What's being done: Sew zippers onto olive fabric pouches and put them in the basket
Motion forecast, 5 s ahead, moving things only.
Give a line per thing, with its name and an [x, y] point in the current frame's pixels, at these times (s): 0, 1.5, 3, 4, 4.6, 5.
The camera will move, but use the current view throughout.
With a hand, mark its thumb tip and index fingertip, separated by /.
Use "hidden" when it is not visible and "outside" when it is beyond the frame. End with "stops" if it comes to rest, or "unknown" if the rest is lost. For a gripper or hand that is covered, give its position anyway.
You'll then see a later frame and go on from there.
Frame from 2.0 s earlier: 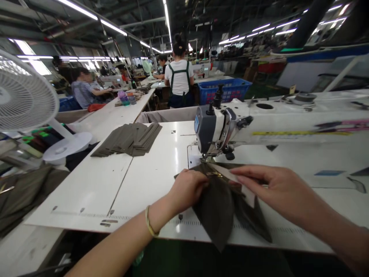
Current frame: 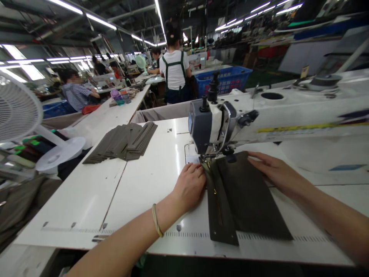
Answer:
olive zippered pouch with facing strip: [242, 199] [242, 198] [236, 187] [232, 174] [228, 170] [228, 170]
left hand: [204, 180]/[206, 179] [209, 175]/[211, 173] [204, 183]/[208, 178] [208, 170]/[208, 172] [207, 173]/[209, 169] [207, 175]/[210, 173]
right hand: [247, 158]/[242, 154] [217, 174]/[210, 166] [218, 182]/[210, 174] [214, 167]/[209, 162] [212, 162]/[215, 164] unknown

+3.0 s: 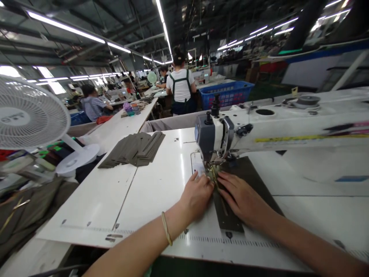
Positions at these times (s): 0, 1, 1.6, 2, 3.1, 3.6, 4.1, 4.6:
olive zippered pouch with facing strip: [241, 194] [237, 181] [233, 178] [233, 177] [234, 169] [235, 168] [231, 165] [229, 164]
left hand: [210, 189]/[214, 185] [214, 177]/[214, 179] [213, 179]/[215, 176] [213, 181]/[216, 179] [210, 183]/[214, 180] [210, 177]/[213, 176] [211, 174]/[212, 175] [209, 173]/[211, 175]
right hand: [223, 188]/[216, 180] [219, 174]/[215, 170] [218, 170]/[221, 172] unknown

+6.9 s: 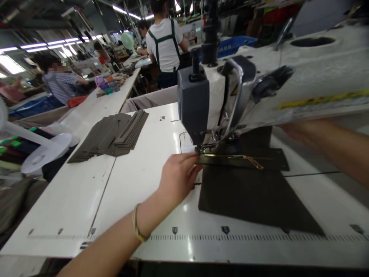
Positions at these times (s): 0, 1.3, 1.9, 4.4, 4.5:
olive zippered pouch with facing strip: [248, 181] [243, 174] [245, 173] hidden hidden
left hand: [206, 167]/[207, 162] [202, 158]/[203, 160] [202, 156]/[202, 159] unknown
right hand: [282, 109]/[271, 118] [214, 156]/[206, 154] [214, 156]/[207, 155] unknown

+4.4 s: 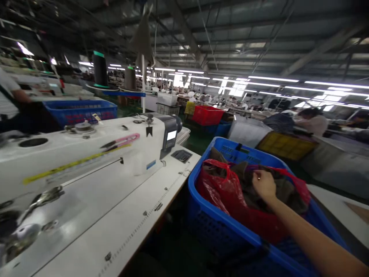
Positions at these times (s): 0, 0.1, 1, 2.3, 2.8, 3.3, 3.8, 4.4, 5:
olive pouch with gold zipper: hidden [256, 186] [133, 211] [87, 243] [94, 256] [81, 264] [84, 255] [90, 261] [92, 263]
right hand: [247, 170]/[248, 170] [248, 178]/[251, 177] [142, 230]/[132, 225] outside/[68, 255] [99, 218]/[113, 217] [70, 253]/[70, 231] outside [54, 275]/[35, 263] [51, 276]/[40, 261]

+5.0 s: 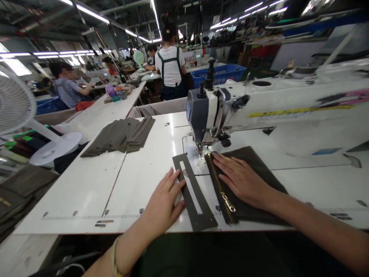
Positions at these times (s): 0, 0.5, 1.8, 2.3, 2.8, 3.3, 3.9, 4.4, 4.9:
olive pouch with gold zipper: [247, 189] [249, 190] [246, 188] [251, 193] [241, 185] [237, 177] [238, 177] [237, 176] [238, 179]
olive slotted facing strip: [192, 191] [222, 195] [211, 194] [217, 195] [215, 188] [211, 184] [211, 182] [212, 182] [214, 183]
left hand: [178, 198]/[186, 182] [204, 175]/[209, 172] [203, 175]/[209, 169] [208, 174]/[214, 170] [205, 167]/[207, 165] [203, 164]/[205, 160] [204, 161]/[206, 159] [204, 162]/[206, 159] [196, 161]/[203, 154]
right hand: [221, 175]/[213, 161] [223, 182]/[212, 166] [218, 179]/[210, 159] [220, 180]/[210, 164] [218, 175]/[207, 161] [217, 170]/[205, 158] stops

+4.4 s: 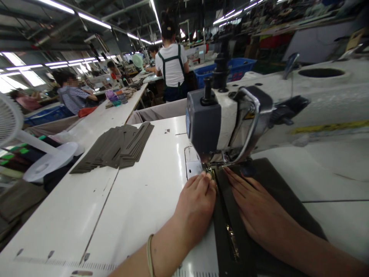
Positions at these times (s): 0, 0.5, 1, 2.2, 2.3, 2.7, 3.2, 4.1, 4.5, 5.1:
olive slotted facing strip: [228, 219] [230, 222] [230, 217] [230, 220] [232, 221] [230, 221] [229, 226] [212, 218] [209, 210] [225, 219]
left hand: [214, 189]/[217, 183] [203, 186]/[213, 176] [207, 168]/[207, 169] [206, 182]/[214, 184] [209, 193]/[219, 197] [201, 194]/[212, 185] [211, 221]/[217, 185] [205, 188]/[216, 178] [207, 187]/[217, 176] [203, 186]/[218, 177]
right hand: [234, 199]/[216, 179] [233, 200]/[218, 182] [235, 200]/[219, 180] [233, 199]/[218, 181] [232, 200]/[218, 181] [232, 199]/[218, 181] [226, 198]/[218, 174] [225, 195]/[216, 172] [225, 195]/[217, 170] [226, 196]/[220, 172]

